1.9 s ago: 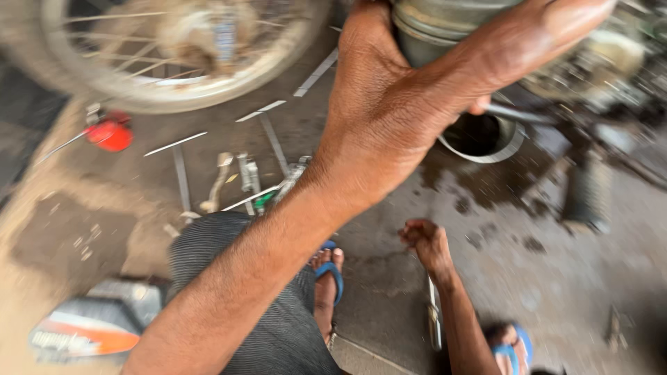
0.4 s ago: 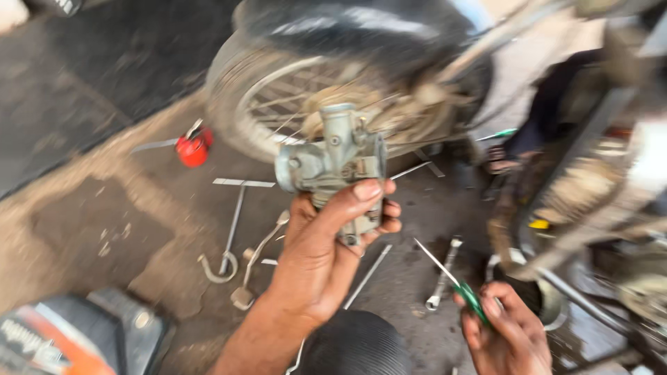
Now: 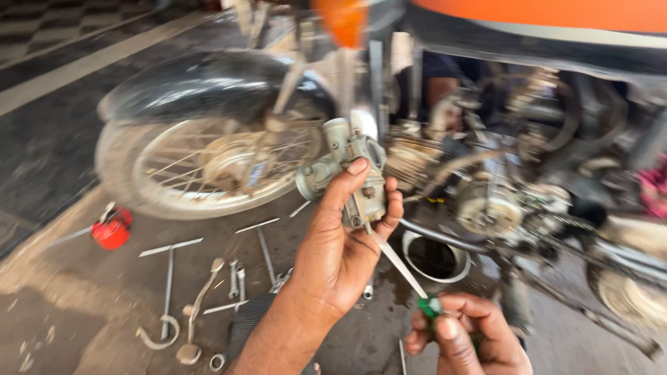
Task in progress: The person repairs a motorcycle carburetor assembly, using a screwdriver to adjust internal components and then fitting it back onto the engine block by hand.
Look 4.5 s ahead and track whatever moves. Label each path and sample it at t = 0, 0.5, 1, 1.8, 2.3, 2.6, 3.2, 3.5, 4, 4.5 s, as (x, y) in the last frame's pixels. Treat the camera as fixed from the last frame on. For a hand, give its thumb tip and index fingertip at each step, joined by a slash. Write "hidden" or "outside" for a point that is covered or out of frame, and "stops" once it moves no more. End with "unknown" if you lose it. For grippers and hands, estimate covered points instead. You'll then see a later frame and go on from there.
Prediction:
grey metal carburetor: (344, 172) (444, 196) (443, 199) (467, 198) (475, 199) (477, 200) (511, 206) (528, 214) (539, 224) (546, 217)
green-handled screwdriver: (422, 297) (565, 353) (553, 349) (567, 334) (587, 338) (594, 336) (603, 348) (610, 347) (603, 348) (600, 346)
left hand: (357, 167)/(368, 166) (466, 199)/(467, 193) (468, 203)/(469, 196) (492, 199)/(491, 195) (500, 199)/(500, 198) (503, 198)/(502, 193) (547, 231)/(543, 228) (565, 243)/(558, 239) (575, 251)/(571, 247) (582, 251)/(583, 253)
right hand: (448, 320)/(444, 300) (505, 344)/(507, 313) (496, 341)/(501, 312) (499, 332)/(507, 308) (506, 332)/(516, 309) (508, 328)/(520, 305) (524, 339)/(519, 325) (557, 336)/(520, 323) (565, 344)/(534, 335) (563, 351)/(529, 331)

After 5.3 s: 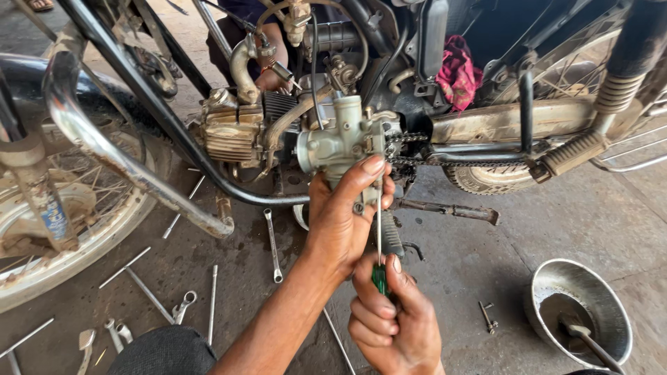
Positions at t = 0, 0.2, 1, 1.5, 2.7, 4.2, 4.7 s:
grey metal carburetor: (344, 148) (342, 151) (335, 152) (322, 162) (274, 201) (286, 148) (270, 161)
green-handled screwdriver: (379, 262) (385, 250) (378, 244) (371, 258) (378, 313) (188, 323) (188, 323)
left hand: (373, 166)/(378, 160) (371, 168)/(375, 163) (363, 166)/(368, 164) (352, 175)/(355, 172) (279, 196)/(285, 181) (296, 200)/(241, 136) (289, 195)/(280, 141)
right hand: (398, 260)/(371, 274) (385, 258)/(386, 252) (377, 256)/(372, 249) (384, 262)/(364, 278) (365, 314)/(366, 318) (273, 176)/(304, 143) (290, 175)/(297, 148)

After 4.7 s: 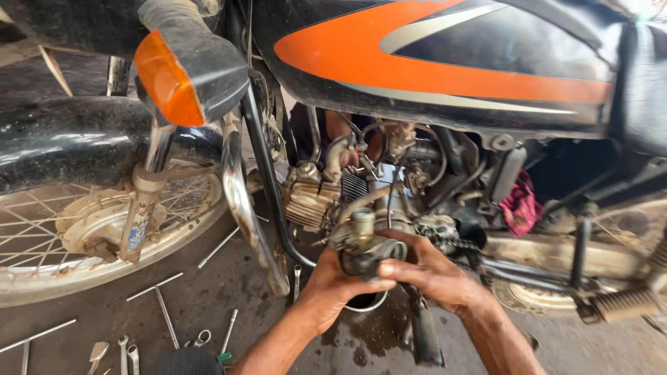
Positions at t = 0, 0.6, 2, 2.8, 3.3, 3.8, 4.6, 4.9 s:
grey metal carburetor: (367, 248) (328, 234) (319, 253) (314, 253) (326, 253) (330, 238) (337, 215) (340, 207)
throttle slide with spring and cap on cable: (366, 161) (354, 157) (327, 192) (340, 202) (348, 176) (337, 187) (341, 178) (343, 173)
left hand: (392, 287)/(376, 233) (348, 259)/(318, 211) (340, 276)/(321, 235) (339, 274)/(323, 235) (343, 280)/(321, 225) (342, 262)/(316, 221) (351, 239)/(324, 200) (356, 229)/(325, 194)
right hand: (384, 265)/(381, 237) (357, 154)/(358, 146) (305, 198)/(304, 199) (336, 227)/(326, 232) (335, 183)/(347, 170) (330, 191)/(333, 180) (341, 184)/(339, 173) (343, 183)/(340, 172)

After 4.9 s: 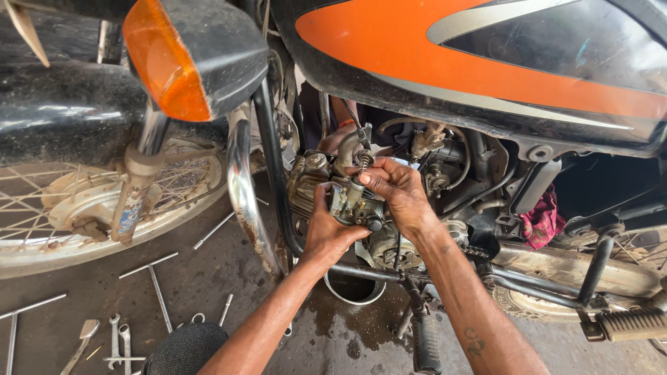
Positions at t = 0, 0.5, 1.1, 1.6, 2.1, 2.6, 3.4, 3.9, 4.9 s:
right hand: (361, 178)/(358, 165) (375, 172)/(371, 162) (361, 176)/(364, 167) (351, 176)/(366, 164) (355, 178)/(360, 155) (367, 165)/(370, 150) (360, 175)/(363, 160) (362, 176)/(364, 163) (360, 178)/(360, 168)

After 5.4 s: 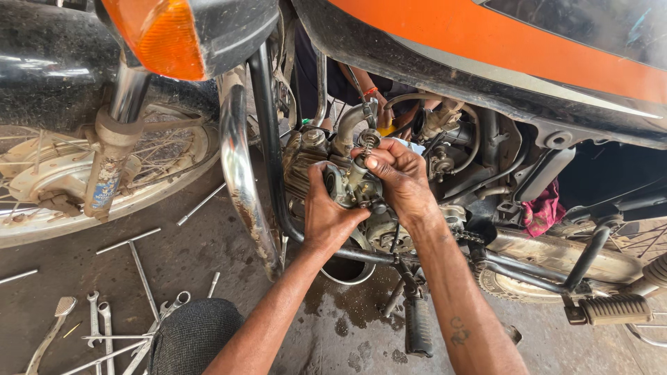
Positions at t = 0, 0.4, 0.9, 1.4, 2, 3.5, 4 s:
left hand: (369, 208)/(334, 165) (374, 207)/(335, 168) (370, 212)/(336, 172) (374, 214)/(337, 173) (365, 209)/(360, 185) (368, 221)/(351, 171) (389, 238)/(350, 161)
right hand: (369, 160)/(368, 147) (364, 157)/(363, 146) (347, 178)/(354, 142) (346, 183)/(351, 148) (376, 156)/(349, 152) (379, 159)/(385, 161) (363, 150)/(337, 158)

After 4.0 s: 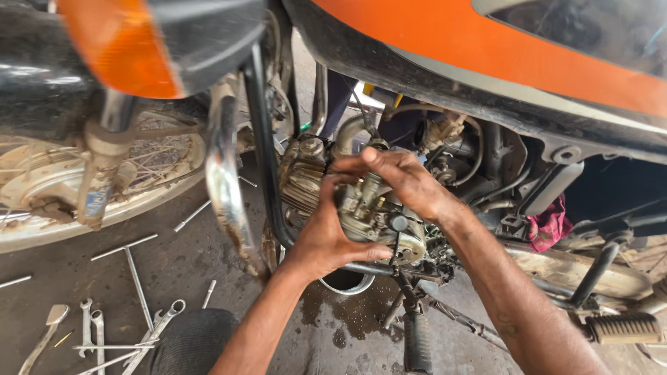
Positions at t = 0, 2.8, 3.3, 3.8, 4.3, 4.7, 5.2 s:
grey metal carburetor: (367, 208) hidden (355, 203) (363, 197) (377, 211) (384, 222) (367, 215)
throttle slide with spring and cap on cable: (375, 152) hidden (370, 161) (377, 159) (389, 154) (400, 153) (394, 153)
left hand: (391, 254)/(352, 171) (340, 196)/(346, 188) (324, 189)/(331, 187) (330, 187)/(342, 189) (348, 191)/(350, 177) (403, 254)/(374, 201) (385, 242)/(360, 195)
right hand: (366, 162)/(339, 168) (386, 179)/(357, 178) (346, 160)/(331, 174) (353, 159)/(338, 172) (386, 153)/(366, 168) (399, 148)/(385, 169) (386, 170)/(383, 164)

